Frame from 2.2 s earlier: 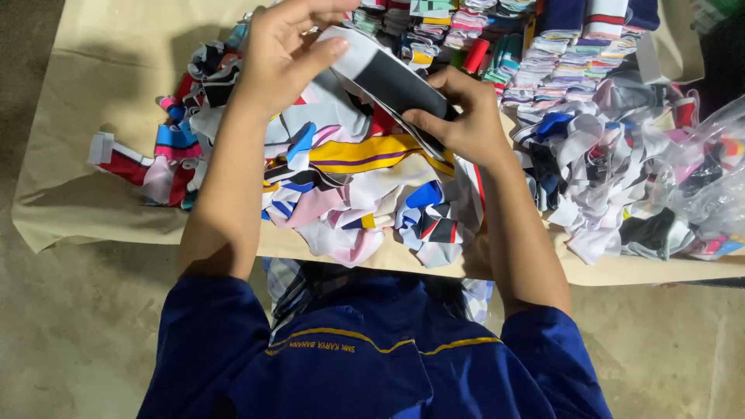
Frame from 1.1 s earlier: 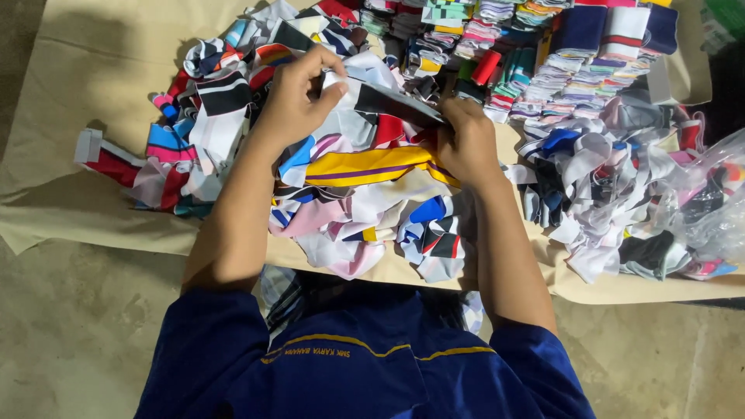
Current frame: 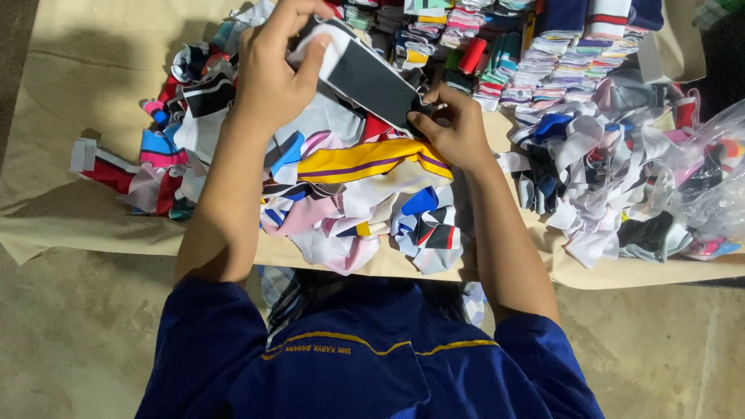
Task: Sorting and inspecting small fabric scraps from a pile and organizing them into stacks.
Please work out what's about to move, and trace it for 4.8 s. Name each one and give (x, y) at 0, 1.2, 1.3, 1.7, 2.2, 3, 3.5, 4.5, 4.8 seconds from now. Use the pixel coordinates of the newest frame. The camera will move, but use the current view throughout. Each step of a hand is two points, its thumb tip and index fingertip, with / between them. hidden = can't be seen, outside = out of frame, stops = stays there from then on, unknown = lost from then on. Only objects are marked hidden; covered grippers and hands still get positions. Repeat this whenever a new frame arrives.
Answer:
black fabric strip bundle with white edges: (365, 77) (368, 91) (366, 93) (370, 85) (364, 78) (433, 91) (398, 102) (406, 110) (407, 104)
left hand: (325, 34)/(324, 18) (318, 50)/(302, 20) (317, 49)/(301, 19) (316, 48)/(302, 20) (310, 42)/(296, 21) (374, 83)/(376, 70) (383, 88)/(392, 81) (392, 104)/(409, 94) (401, 108)/(390, 99)
right hand: (410, 114)/(423, 109) (428, 128)/(441, 129) (428, 130)/(424, 117) (429, 109)/(434, 110) (423, 106)/(432, 107) (501, 77)/(498, 88) (407, 101)/(416, 99) (416, 122)/(416, 108) (415, 118)/(418, 109)

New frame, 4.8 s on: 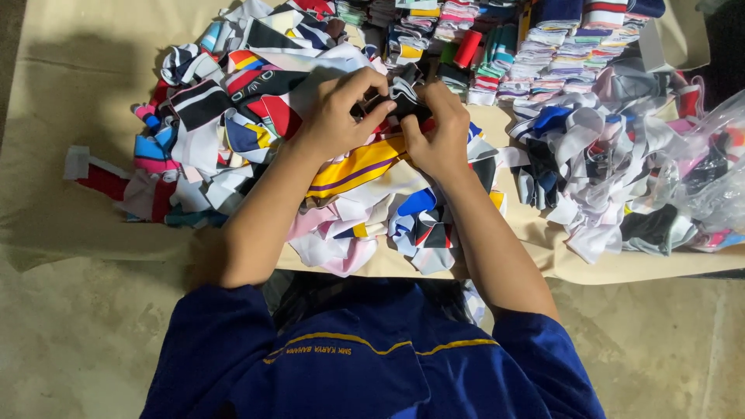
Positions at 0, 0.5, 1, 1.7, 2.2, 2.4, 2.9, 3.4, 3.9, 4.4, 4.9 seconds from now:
black fabric strip bundle with white edges: (400, 100) (398, 98) (397, 101) (397, 112) (396, 115) (395, 113) (393, 117) stops
left hand: (394, 104)/(382, 96) (398, 109)/(388, 88) (392, 100)/(380, 94) (391, 104)/(384, 100) (392, 113)/(397, 102) (390, 113)/(400, 96) (390, 116)/(390, 104) (387, 119)/(385, 109) stops
right hand: (409, 114)/(412, 104) (410, 112)/(414, 102) (413, 118)/(418, 103) (429, 117)/(423, 107) (417, 112)/(410, 104) (415, 121)/(404, 95) (413, 124)/(413, 111) (406, 127)/(412, 111) stops

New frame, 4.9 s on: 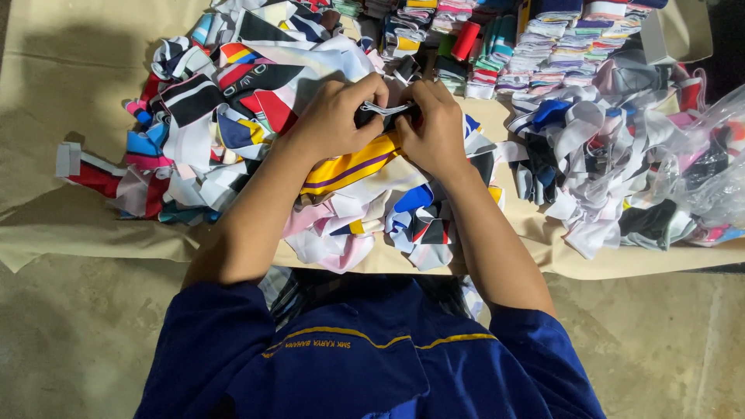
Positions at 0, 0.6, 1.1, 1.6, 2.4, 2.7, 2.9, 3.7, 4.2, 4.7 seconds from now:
black fabric strip bundle with white edges: (388, 114) (388, 112) (392, 95) (396, 102) (376, 116) (376, 106) (379, 107) (380, 117) stops
left hand: (385, 117)/(381, 105) (385, 113)/(380, 101) (377, 95)/(378, 89) (385, 125)/(395, 92) (387, 94)/(379, 112) (380, 100)/(384, 87) (376, 103)/(385, 96) (384, 114)/(387, 108) stops
right hand: (404, 121)/(406, 107) (403, 118)/(399, 98) (416, 94)/(420, 101) (429, 88)/(419, 82) (385, 114)/(385, 106) (388, 115)/(384, 109) (402, 106)/(394, 95) (397, 123)/(396, 110) (395, 120)/(396, 110) (392, 118)/(392, 107)

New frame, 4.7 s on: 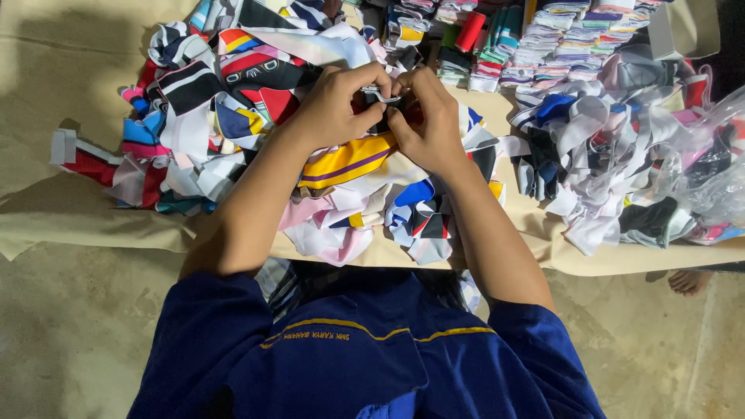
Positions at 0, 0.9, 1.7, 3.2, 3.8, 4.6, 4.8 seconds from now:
black fabric strip bundle with white edges: (382, 105) (392, 90) (392, 82) (391, 75) (440, 52) (544, 53) (547, 54)
left hand: (386, 104)/(385, 97) (391, 90)/(390, 69) (382, 76)/(380, 66) (383, 82)/(381, 70) (378, 70)/(372, 59) (401, 96)/(402, 93) (459, 45)/(448, 56)
right hand: (395, 109)/(396, 96) (407, 91)/(406, 84) (390, 92)/(393, 75) (403, 87)/(400, 72) (451, 72)/(457, 60) (547, 70)/(548, 60) (552, 72)/(549, 68)

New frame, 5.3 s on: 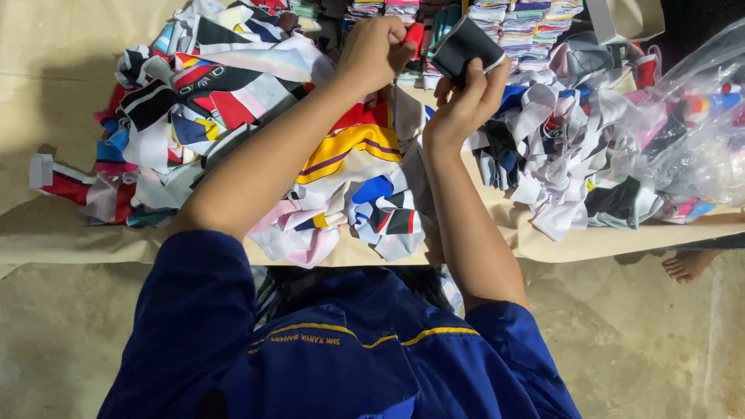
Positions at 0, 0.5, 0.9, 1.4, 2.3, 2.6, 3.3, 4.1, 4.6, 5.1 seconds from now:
black fabric strip bundle with white edges: (467, 51) (442, 62) (409, 62) (402, 53) (386, 53) (397, 56) (408, 42) (407, 49) (404, 50) (384, 54)
folded red fabric piece: (414, 40) (313, 125) (309, 149) stops
left hand: (402, 64)/(404, 45) (313, 112)/(281, 115) (396, 75)/(397, 66) (397, 54)/(398, 45) (377, 44)/(385, 51) (390, 60)/(395, 53) (405, 43)/(401, 49) (399, 48)/(398, 48) (397, 50)/(395, 38) (348, 29)/(342, 26)
right hand: (475, 65)/(476, 62) (453, 75)/(454, 72) (419, 68)/(416, 69) (411, 60)/(411, 58) (396, 64)/(397, 58) (407, 62)/(409, 69) (418, 62)/(413, 66) (390, 78)/(423, 44) (388, 79)/(421, 37) (373, 82)/(377, 78)

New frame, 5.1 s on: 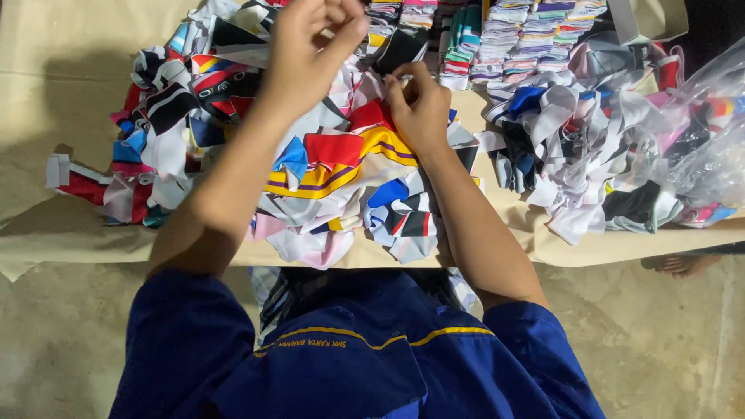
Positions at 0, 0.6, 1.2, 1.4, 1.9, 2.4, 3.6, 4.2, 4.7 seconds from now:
black fabric strip bundle with white edges: (399, 51) hidden hidden hidden hidden hidden (396, 75) (394, 75) (407, 64)
folded lime green fabric piece: hidden (396, 51) (397, 59) (397, 61) (397, 67) (397, 57) (396, 47) (405, 53) (414, 40)
folded orange fabric piece: hidden (408, 55) (410, 53) (408, 52) (408, 55) (408, 53) (413, 36) (416, 39) hidden
left hand: (367, 27)/(362, 24) (360, 92)/(355, 100) (393, 53)/(398, 51) (397, 53)/(392, 59) (397, 59)/(393, 70) (396, 51)/(395, 59) (399, 54)/(400, 41) (395, 51)/(400, 44) (410, 46)/(418, 39)
right hand: (388, 80)/(392, 76) (416, 75)/(410, 71) (409, 65)/(408, 64) (403, 66)/(407, 65) (407, 68)/(407, 66) (414, 63)/(406, 65) (417, 63)/(404, 61) (403, 68)/(403, 63) (464, 56)/(450, 81)

